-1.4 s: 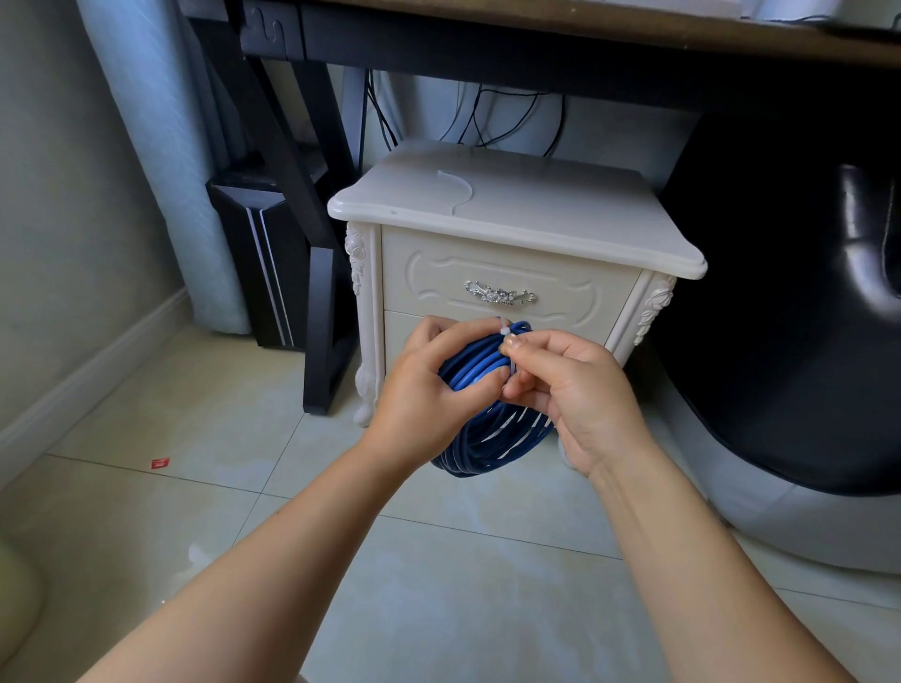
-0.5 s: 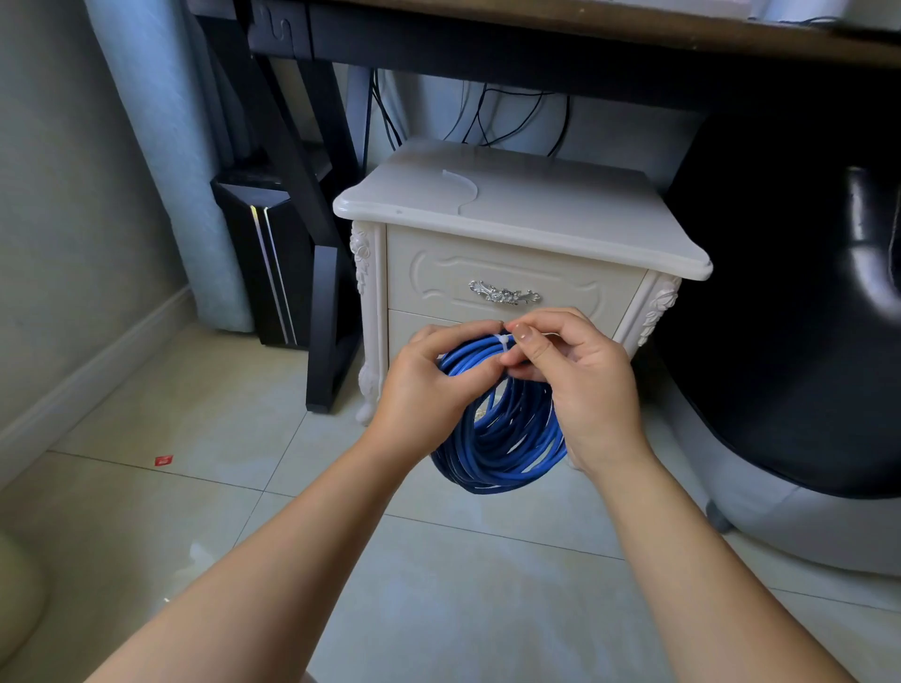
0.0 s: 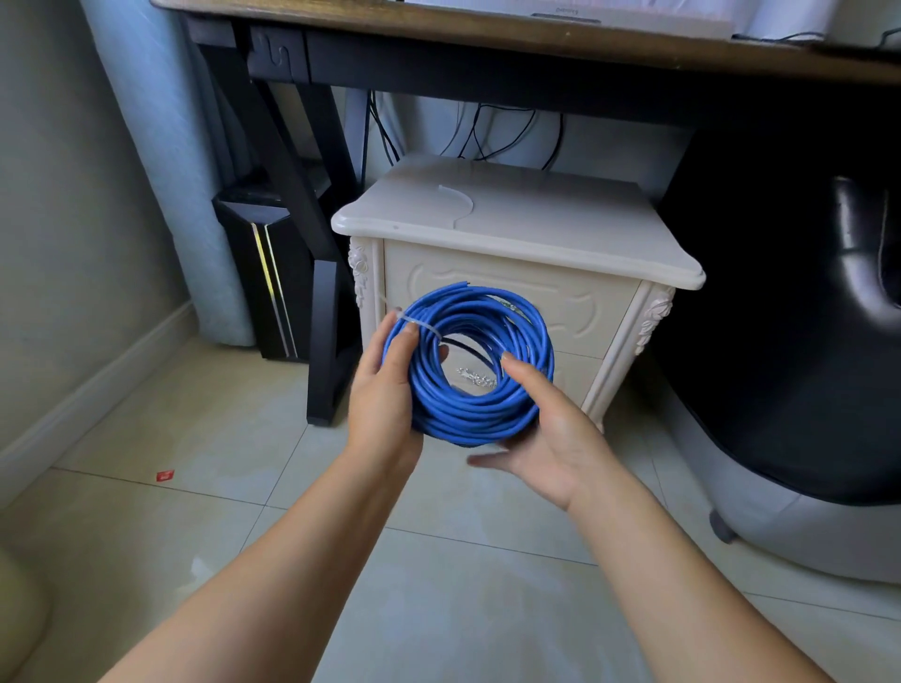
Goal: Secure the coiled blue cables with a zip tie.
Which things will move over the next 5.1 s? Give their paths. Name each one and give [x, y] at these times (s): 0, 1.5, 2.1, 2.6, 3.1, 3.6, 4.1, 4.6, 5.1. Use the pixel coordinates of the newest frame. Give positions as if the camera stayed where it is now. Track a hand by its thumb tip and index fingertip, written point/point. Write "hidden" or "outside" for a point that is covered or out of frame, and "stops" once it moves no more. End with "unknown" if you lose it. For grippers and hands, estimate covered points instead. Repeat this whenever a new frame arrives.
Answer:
coiled blue cable: [469, 363] [411, 353] [408, 360] [423, 375] [503, 409] [501, 412] [497, 415] [486, 412] [493, 412]
white zip tie: [415, 323] [438, 384] [437, 394] [465, 415] [545, 457] [531, 466] [518, 473] [499, 468] [516, 469]
white zip tie: [466, 201] [439, 190] [436, 200] [503, 324] [502, 397] [495, 388] [520, 367] [506, 353] [503, 354]
left hand: [419, 329]/[407, 310] [391, 357]/[379, 350] [386, 362]/[375, 354] [404, 378]/[398, 370] [486, 408]/[485, 386] [490, 409]/[474, 337] [516, 381]/[487, 329] [487, 347]/[491, 336] [491, 353]/[494, 349]
right hand: [491, 363]/[488, 368] [468, 240]/[448, 199] [464, 194]/[452, 191] [536, 285]/[507, 289] [519, 366]/[495, 375] [525, 374]/[523, 373] [514, 368]/[510, 365] [505, 371]/[496, 371] [511, 374]/[508, 379]

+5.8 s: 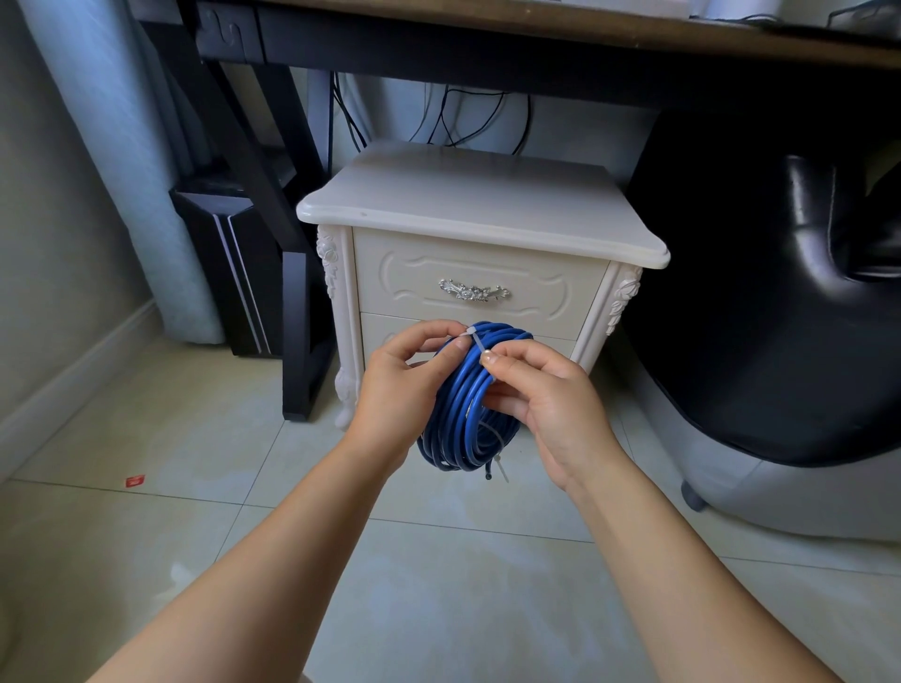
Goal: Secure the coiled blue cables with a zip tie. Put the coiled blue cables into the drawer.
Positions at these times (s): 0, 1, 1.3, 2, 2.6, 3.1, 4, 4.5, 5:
coiled blue cable: [470, 397] [484, 412] [481, 416] [459, 383] [394, 330] [393, 311] [480, 290] [488, 287] [488, 267]
white zip tie: [497, 451] [488, 463] [487, 468] [503, 421] [457, 343] [465, 326] [537, 284] hidden hidden
white zip tie: [474, 337] [487, 356] [487, 361] [412, 325] [321, 310] [309, 293] hidden hidden [442, 268]
white drawer with silver handle: [474, 289] [474, 289] [474, 289] [474, 289] [472, 289] [480, 341] [467, 371] [467, 371] [475, 342]
left hand: [467, 339]/[470, 333] [507, 381]/[506, 335] [500, 378]/[497, 338] [443, 331]/[422, 308] [364, 342]/[351, 310] [357, 328]/[344, 295] [435, 275]/[438, 297] [495, 298]/[469, 300] [461, 297]/[447, 295]
right hand: [484, 359]/[481, 363] [499, 329]/[493, 322] [486, 345]/[477, 338] [478, 363]/[498, 318] [469, 308]/[467, 278] [476, 338]/[470, 357] [538, 283]/[525, 289] [496, 302]/[506, 292] [507, 298]/[516, 305]

